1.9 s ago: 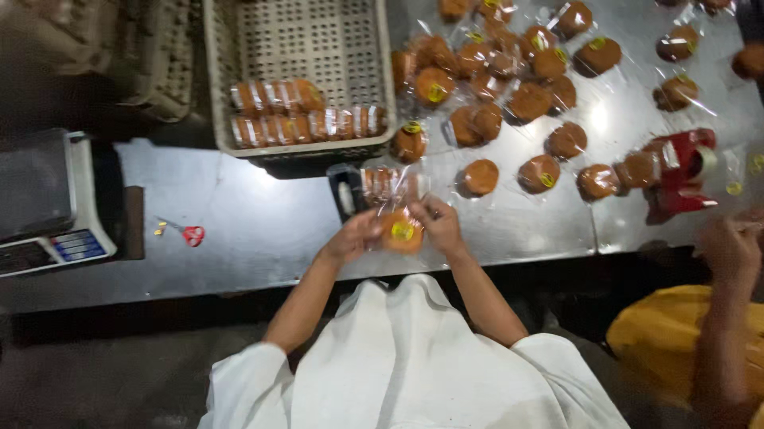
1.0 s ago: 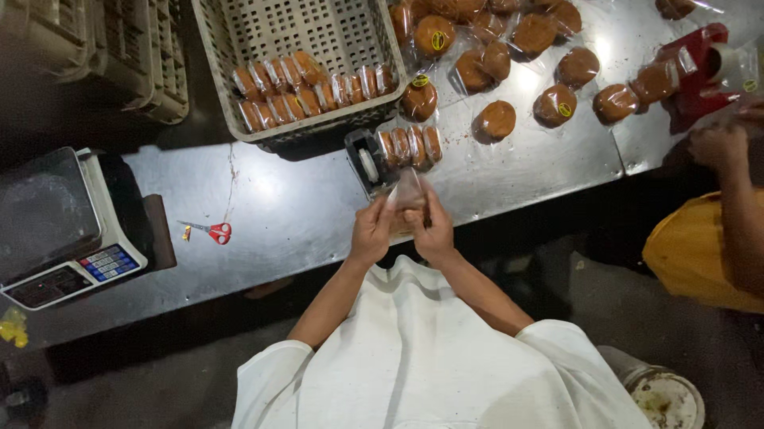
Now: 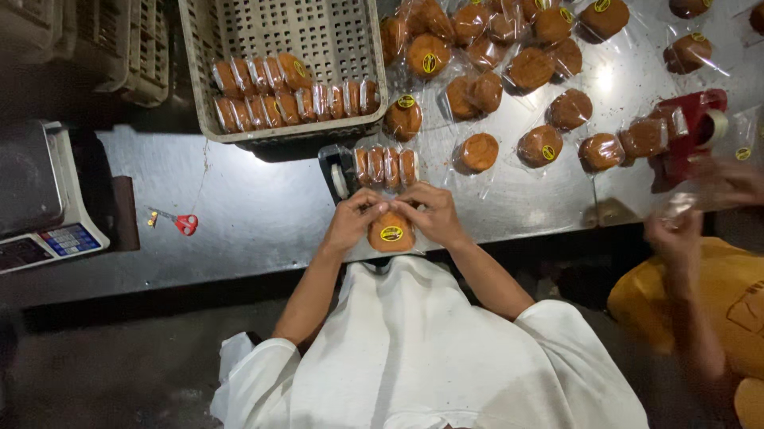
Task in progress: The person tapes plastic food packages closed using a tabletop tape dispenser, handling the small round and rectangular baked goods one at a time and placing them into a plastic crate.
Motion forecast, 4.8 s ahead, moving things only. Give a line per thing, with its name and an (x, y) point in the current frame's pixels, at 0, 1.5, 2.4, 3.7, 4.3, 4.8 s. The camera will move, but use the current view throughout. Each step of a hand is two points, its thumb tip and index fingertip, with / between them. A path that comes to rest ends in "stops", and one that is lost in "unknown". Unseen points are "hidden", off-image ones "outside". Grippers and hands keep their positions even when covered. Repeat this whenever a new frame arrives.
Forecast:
wrapped round bun with yellow sticker: (390, 232) (389, 205) (432, 147) (425, 141) stops
wrapped round bun with yellow sticker: (402, 118) (402, 118) (421, 87) (376, 217) (383, 207) (346, 218)
left hand: (382, 207)/(381, 200) (397, 223)/(393, 192) (429, 101)/(427, 91) (368, 196)/(382, 193) (381, 197)/(382, 193) (350, 204)/(345, 208)
right hand: (396, 205)/(398, 201) (393, 215)/(406, 215) (421, 183)/(445, 151) (383, 209)/(395, 189) (398, 184)/(398, 177) (363, 215)/(359, 205)

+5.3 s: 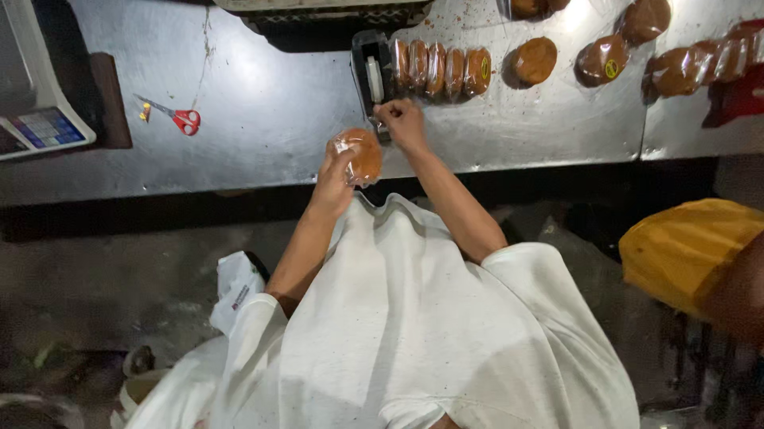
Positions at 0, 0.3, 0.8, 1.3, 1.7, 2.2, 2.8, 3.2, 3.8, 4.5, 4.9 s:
wrapped round bun with yellow sticker: (359, 156) (368, 146) (420, 164) (497, 63) (483, 62) stops
wrapped round bun with yellow sticker: (534, 61) (534, 61) (534, 61) (534, 61) (520, 54) (426, 131) (395, 145) (417, 144) (398, 166) (354, 146) (367, 142)
left hand: (352, 148)/(353, 131) (367, 155)/(362, 122) (401, 142)/(415, 142) (506, 114)/(522, 83) (523, 71)/(528, 65) (413, 115)/(406, 77) (380, 111)/(399, 108) (416, 129)/(403, 103) (397, 134)/(396, 132) (343, 141)/(343, 123) (372, 152)/(364, 117)
right hand: (374, 107)/(380, 115) (411, 135)/(420, 137) (419, 180)/(434, 133) (452, 105)/(476, 79) (489, 142)/(533, 122) (439, 117)/(445, 108) (426, 117)/(445, 107) (443, 131)/(421, 135) (411, 135)/(416, 132) (372, 100)/(378, 105) (406, 141)/(411, 143)

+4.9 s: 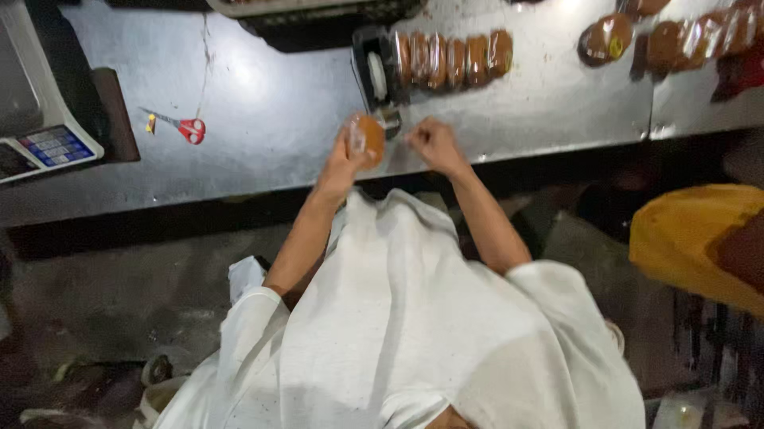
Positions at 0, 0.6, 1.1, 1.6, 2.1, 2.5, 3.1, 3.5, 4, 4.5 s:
wrapped round bun with yellow sticker: (365, 142) (428, 136) (478, 63) (491, 53) stops
wrapped round bun with yellow sticker: hidden hidden outside (447, 94) (376, 141) (385, 137) (385, 135) (381, 139) (343, 136) (373, 133)
left hand: (372, 151)/(362, 116) (406, 111)/(421, 104) outside (448, 105)/(412, 36) (354, 96)/(375, 98) (387, 119)/(367, 86) (383, 120)/(382, 112) (370, 116)/(366, 123) (338, 133)/(334, 111) (381, 150)/(374, 108)
right hand: (406, 137)/(411, 139) (428, 150)/(440, 116) (454, 94)/(491, 63) (446, 100)/(450, 72) (414, 101)/(432, 78) (399, 109)/(387, 114) (397, 119)/(396, 115) (380, 136)/(389, 129) (370, 101)/(380, 108) (395, 153)/(403, 158)

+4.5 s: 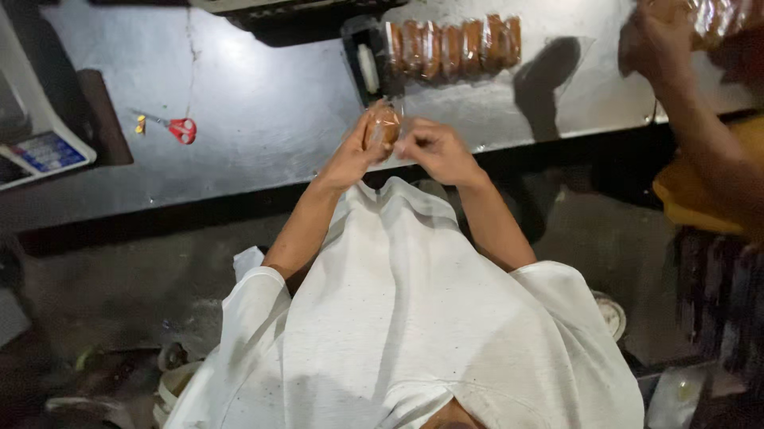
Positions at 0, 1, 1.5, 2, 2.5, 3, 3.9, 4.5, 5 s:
wrapped round bun with yellow sticker: (382, 127) (514, 40) (511, 46) stops
wrapped round bun with yellow sticker: hidden outside (477, 71) (384, 155) (382, 146) (387, 145) (365, 155) (351, 137) (394, 139)
left hand: (389, 144)/(382, 102) outside (429, 38)/(458, 31) (386, 148)/(396, 139) (371, 109)/(386, 105) (369, 118)/(348, 98) (366, 133)/(361, 141) (345, 127)/(346, 112) (401, 159)/(393, 109)
right hand: (404, 147)/(411, 152) (483, 79)/(509, 56) (452, 96)/(488, 45) (397, 117)/(405, 110) (409, 109)/(413, 113) (402, 120)/(392, 107) (375, 155)/(377, 134) (388, 128)/(394, 130) (392, 144)/(417, 137)

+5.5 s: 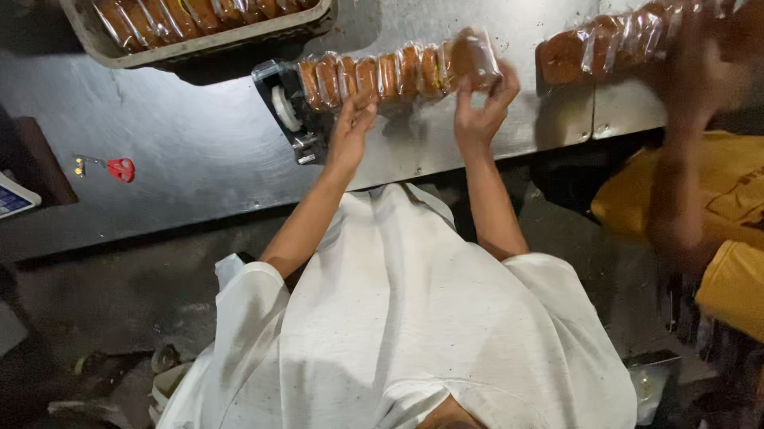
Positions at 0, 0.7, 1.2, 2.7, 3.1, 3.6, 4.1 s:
wrapped round bun with yellow sticker: (388, 76) outside outside hidden hidden hidden hidden
wrapped round bun with yellow sticker: (408, 72) outside outside hidden hidden hidden hidden
wrapped round bun with yellow sticker: (429, 69) (420, 0) outside hidden hidden hidden hidden
wrapped round bun with yellow sticker: (448, 67) (451, 6) outside hidden hidden hidden hidden
wrapped round bun with yellow sticker: (474, 60) (480, 12) outside hidden hidden hidden hidden
bunch of wrapped brown buns: (591, 49) (591, 49) (591, 49) (573, 80) (569, 40) (503, 15) (564, 100)
left hand: (373, 110)/(373, 96) (407, 23)/(375, 4) outside (556, 127)/(531, 80) (564, 72)/(539, 47) (499, 32)/outside (539, 135)/(524, 96)
right hand: (457, 82)/(479, 71) (435, 27)/outside outside unknown

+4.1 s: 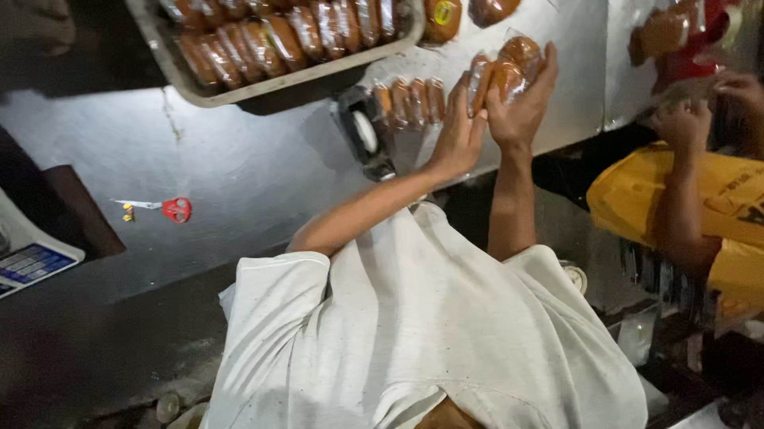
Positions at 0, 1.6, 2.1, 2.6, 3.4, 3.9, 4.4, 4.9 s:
bunch of wrapped brown buns: (501, 77) (420, 33) outside outside hidden hidden hidden hidden
pair of wrapped brown buns: (427, 102) (343, 25) hidden hidden hidden hidden hidden hidden
wrapped round bun with yellow sticker: (492, 8) (492, 8) (492, 8) (515, 28) (484, 38) (472, 126) (470, 208) (470, 208)
wrapped round bun with yellow sticker: (442, 19) (442, 19) (442, 19) (442, 19) (459, 32) (437, 115) (430, 157) (430, 157)
wrapped round bun with yellow sticker: outside outside outside outside hidden hidden outside (364, 196)
left hand: (481, 117)/(461, 77) (399, 55)/(358, 9) outside (292, 165)/(296, 168) (456, 192)/(450, 180) (417, 206)/(410, 199) (393, 221)/(387, 211) (368, 209)/(366, 191)
right hand: (491, 85)/(547, 47) (420, 68)/(471, 29) outside (497, 8)/outside (438, 54)/outside (413, 134)/(431, 70) outside (411, 222)/(413, 177)

